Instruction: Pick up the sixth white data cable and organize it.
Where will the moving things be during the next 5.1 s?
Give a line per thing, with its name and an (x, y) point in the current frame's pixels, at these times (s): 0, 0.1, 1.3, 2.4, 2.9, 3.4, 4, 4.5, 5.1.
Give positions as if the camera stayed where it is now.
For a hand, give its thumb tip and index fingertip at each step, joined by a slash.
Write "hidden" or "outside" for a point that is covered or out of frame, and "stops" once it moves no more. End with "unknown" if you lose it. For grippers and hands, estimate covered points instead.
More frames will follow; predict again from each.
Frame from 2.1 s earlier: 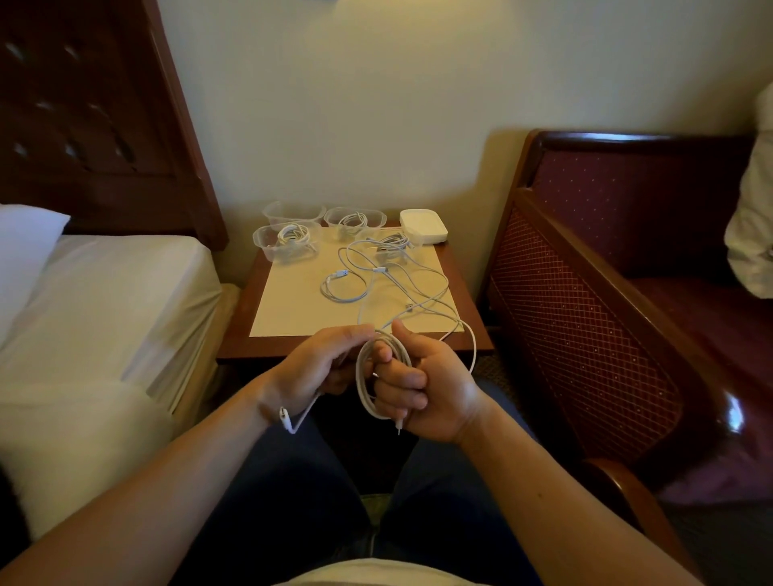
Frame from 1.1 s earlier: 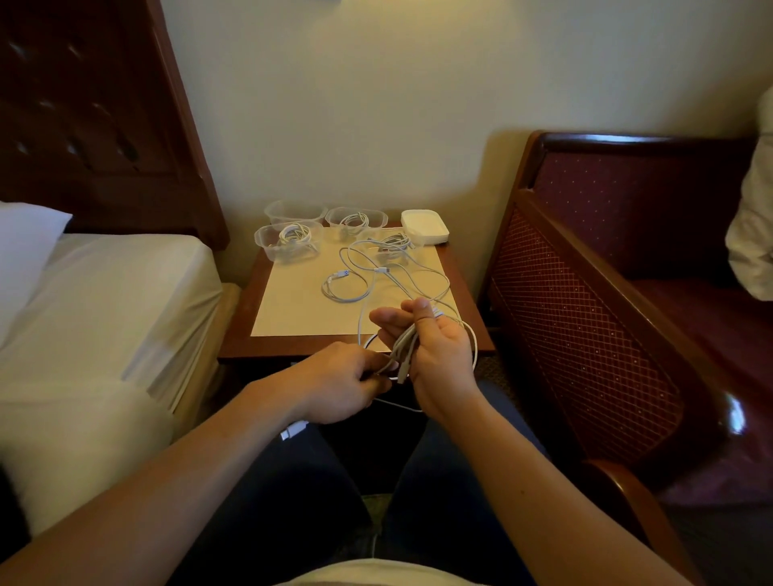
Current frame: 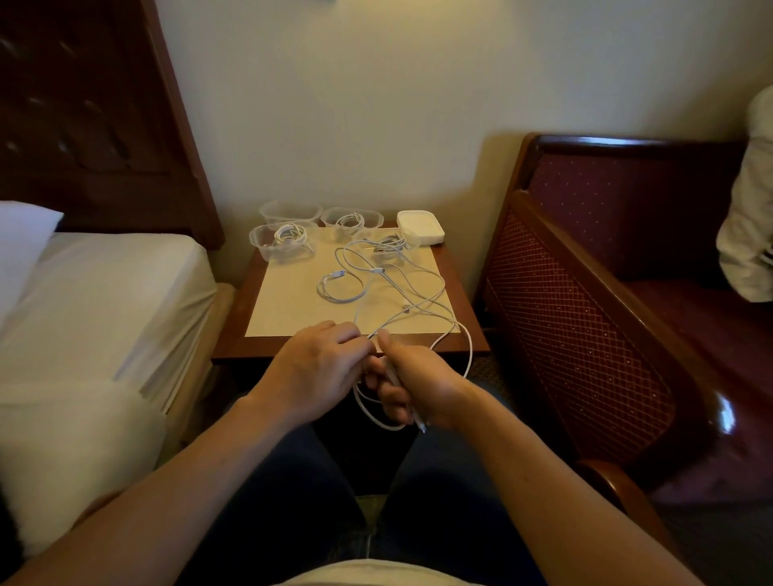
white data cable: (380, 387) (382, 386) (366, 389) (368, 385) (374, 378) (373, 365) (372, 365) (350, 366) (363, 352)
left hand: (370, 356)/(364, 357) (369, 353)/(369, 357) (363, 347)/(365, 351) (356, 339)/(363, 353) (356, 324)/(372, 346) (357, 315)/(370, 338) (356, 317)/(365, 340) (344, 321)/(345, 345) (346, 307)/(355, 314)
right hand: (381, 327)/(381, 374) (388, 315)/(379, 374) (402, 356)/(388, 363) (384, 373)/(388, 370) (375, 357)/(377, 353) (366, 341)/(382, 348) (368, 351)/(391, 352) (393, 365)/(373, 354) (374, 357)/(357, 331)

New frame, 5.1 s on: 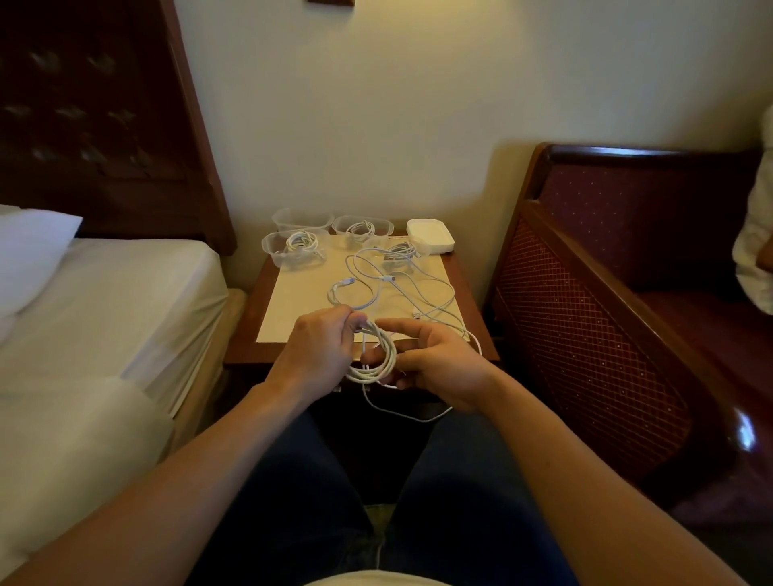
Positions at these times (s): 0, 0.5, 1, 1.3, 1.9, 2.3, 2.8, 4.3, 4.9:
white data cable: (372, 356) (379, 363) (364, 378) (367, 373) (379, 350) (379, 357) (381, 337) (385, 330) (376, 285)
left hand: (356, 311)/(364, 318) (369, 322)/(374, 336) (341, 323)/(354, 325) (327, 312)/(340, 309) (373, 339)/(383, 330) (388, 312)/(387, 342) (374, 321)/(367, 302) (363, 308)/(372, 309) (360, 270)/(367, 273)
right hand: (383, 362)/(366, 335) (395, 340)/(383, 351) (377, 363)/(370, 376) (384, 356)/(375, 369) (395, 341)/(380, 340) (398, 341)/(383, 345) (396, 327)/(387, 336) (403, 318)/(388, 320) (394, 283)/(384, 293)

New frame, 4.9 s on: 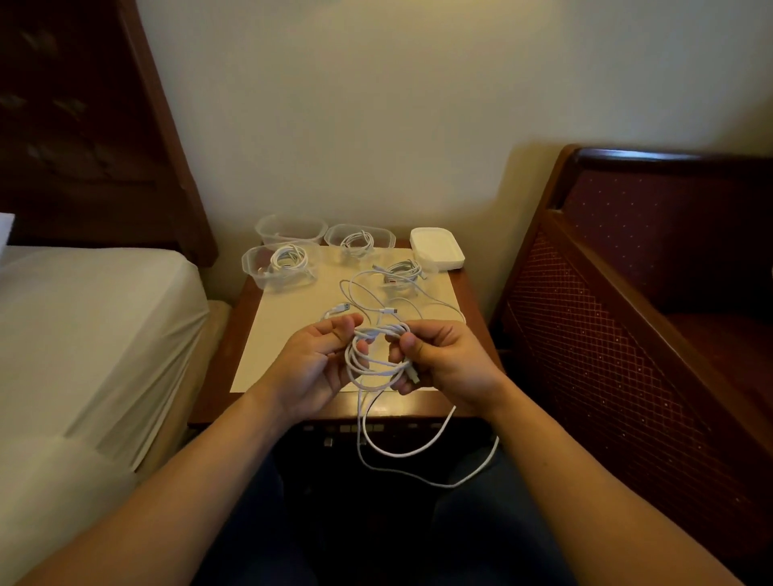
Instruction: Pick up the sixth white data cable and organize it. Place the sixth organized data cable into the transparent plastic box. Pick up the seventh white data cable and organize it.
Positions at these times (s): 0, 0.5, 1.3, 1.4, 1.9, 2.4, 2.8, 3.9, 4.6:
white data cable: (377, 355) (355, 302) (370, 254) (371, 244) (361, 221) (356, 236) (345, 238) (362, 239) (362, 239)
white data cable: (405, 453) (405, 453) (405, 453) (405, 453) (405, 453) (405, 453) (405, 453) (405, 453) (375, 401)
left hand: (355, 322)/(364, 321) (336, 282)/(348, 284) (322, 298)/(317, 283) (323, 299)/(319, 283) (322, 301)/(318, 282) (322, 300)/(317, 282) (322, 299)/(317, 281) (330, 347)/(332, 358) (279, 345)/(282, 339)
right hand: (398, 338)/(386, 349) (377, 291)/(360, 294) (389, 249)/(380, 249) (391, 240)/(382, 240) (376, 215)/(378, 217) (372, 233)/(372, 231) (346, 229)/(352, 228) (474, 371)/(480, 356) (475, 353)/(473, 350)

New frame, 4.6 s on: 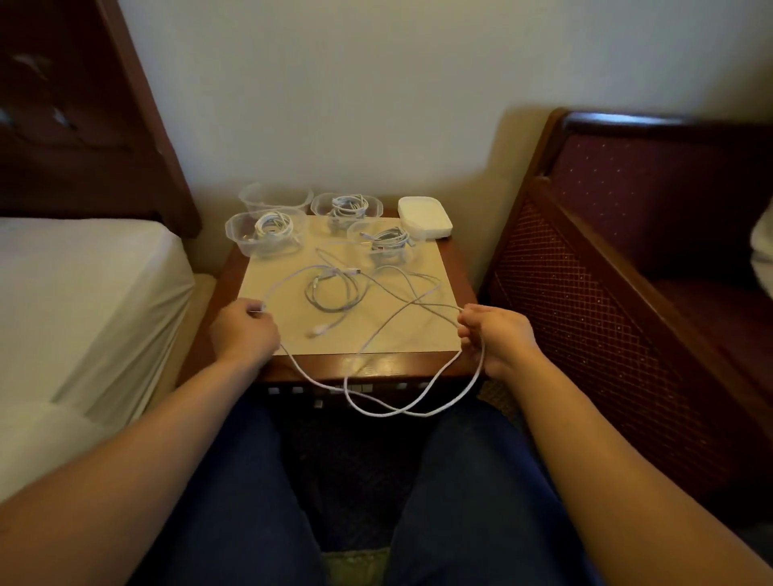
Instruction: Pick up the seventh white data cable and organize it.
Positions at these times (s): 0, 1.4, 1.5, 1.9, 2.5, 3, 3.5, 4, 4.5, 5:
white data cable: (362, 362) (356, 393) (362, 393) (325, 332) (322, 343) (306, 346) (337, 362) (330, 366) (301, 311) (313, 331)
white data cable: (368, 290) (368, 290) (368, 290) (368, 290) (382, 291) (389, 296) (406, 301) (419, 303) (429, 292) (431, 311)
left hand: (266, 312)/(269, 307) (327, 329)/(338, 284) (361, 324)/(362, 266) (282, 259)/(305, 273) (256, 314)/(264, 299) (237, 302)/(244, 322) (317, 375)/(305, 337) (287, 351)/(292, 336) (172, 288)/(205, 286) (254, 296)/(254, 287)
right hand: (461, 317)/(459, 313) (428, 307)/(403, 297) (417, 308)/(388, 300) (377, 340)/(360, 330) (427, 321)/(433, 302) (379, 327)/(382, 329) (416, 306)/(412, 288) (356, 323)/(352, 321) (379, 299)/(397, 300) (332, 386)/(325, 363)

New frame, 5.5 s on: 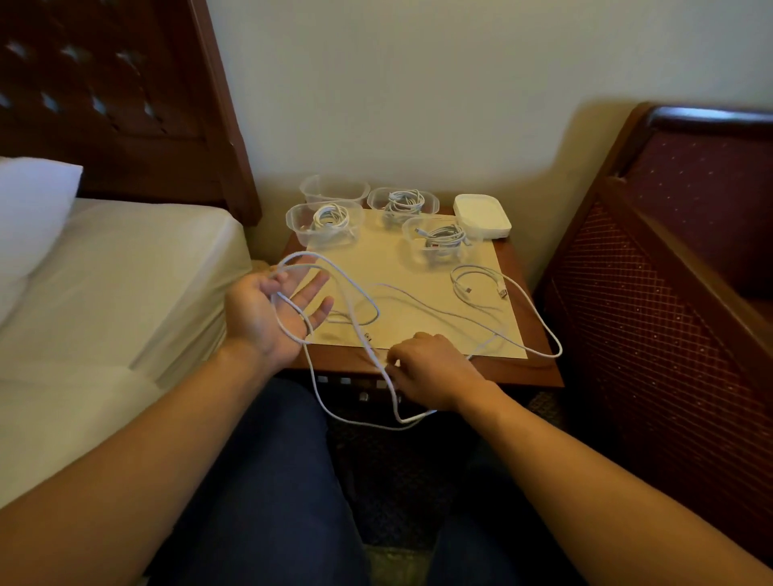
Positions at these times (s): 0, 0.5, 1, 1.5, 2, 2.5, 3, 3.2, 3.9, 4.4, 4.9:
white data cable: (350, 324) (296, 339) (341, 363) (397, 419) (419, 492) (424, 490) (457, 453) (467, 448) (450, 458) (445, 449) (437, 449)
white data cable: (489, 317) (488, 298) (488, 321) stops
left hand: (291, 281)/(296, 274) (294, 280)/(296, 275) (343, 304)/(345, 306) (341, 393)/(369, 353) (439, 363)/(458, 379) (440, 413)/(457, 424) (463, 459)/(473, 484) (456, 467)/(484, 467) (421, 408)/(422, 404) (409, 389)/(426, 401) (429, 383)/(450, 401)
right hand: (385, 363)/(395, 367) (450, 320)/(451, 314) (384, 404)/(353, 379) (479, 344)/(460, 373) (460, 407)/(451, 466) (474, 385)/(430, 418) (525, 362)/(474, 361) (528, 357)/(482, 347) (436, 413)/(423, 502) (431, 422)/(409, 487) (473, 379)/(445, 411)

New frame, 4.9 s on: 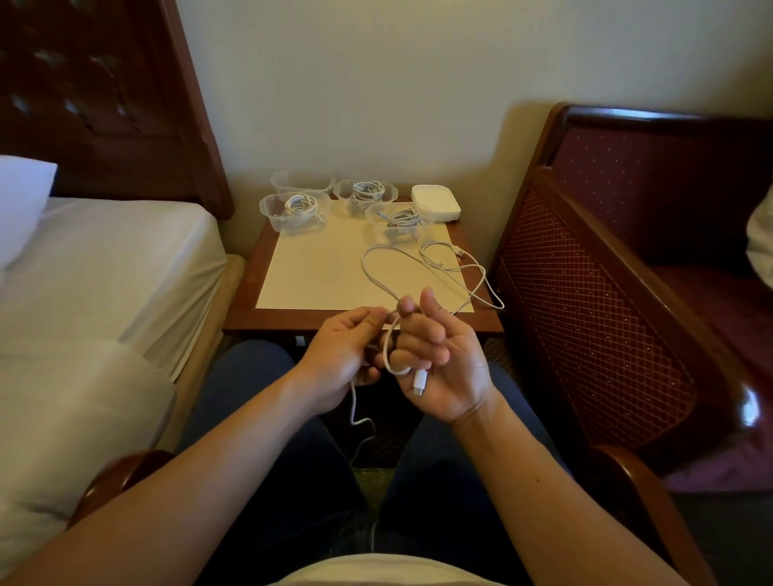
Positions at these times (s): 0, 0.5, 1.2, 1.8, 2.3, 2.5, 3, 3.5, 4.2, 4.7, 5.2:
white data cable: (393, 350) (424, 337) (401, 353) (428, 315) (405, 349) (406, 345) (427, 330) (409, 325) (395, 351) (417, 306) (404, 363)
left hand: (386, 308)/(403, 320) (407, 370)/(417, 372) (382, 317)/(388, 328) (398, 366)/(405, 373) (385, 321)/(395, 330) (399, 312)/(414, 331) (395, 356)/(393, 359) (399, 331)/(413, 346) (386, 309)/(392, 329) (398, 356)/(404, 376) (378, 344)/(387, 346)
right hand: (415, 293)/(393, 310) (434, 283)/(415, 280) (399, 311)/(379, 351) (406, 317)/(397, 315) (401, 315)/(383, 344) (411, 295)/(385, 295) (411, 339)/(414, 353) (419, 275)/(388, 283) (402, 310)/(376, 333) (400, 304)/(386, 304) (398, 350)/(394, 382)

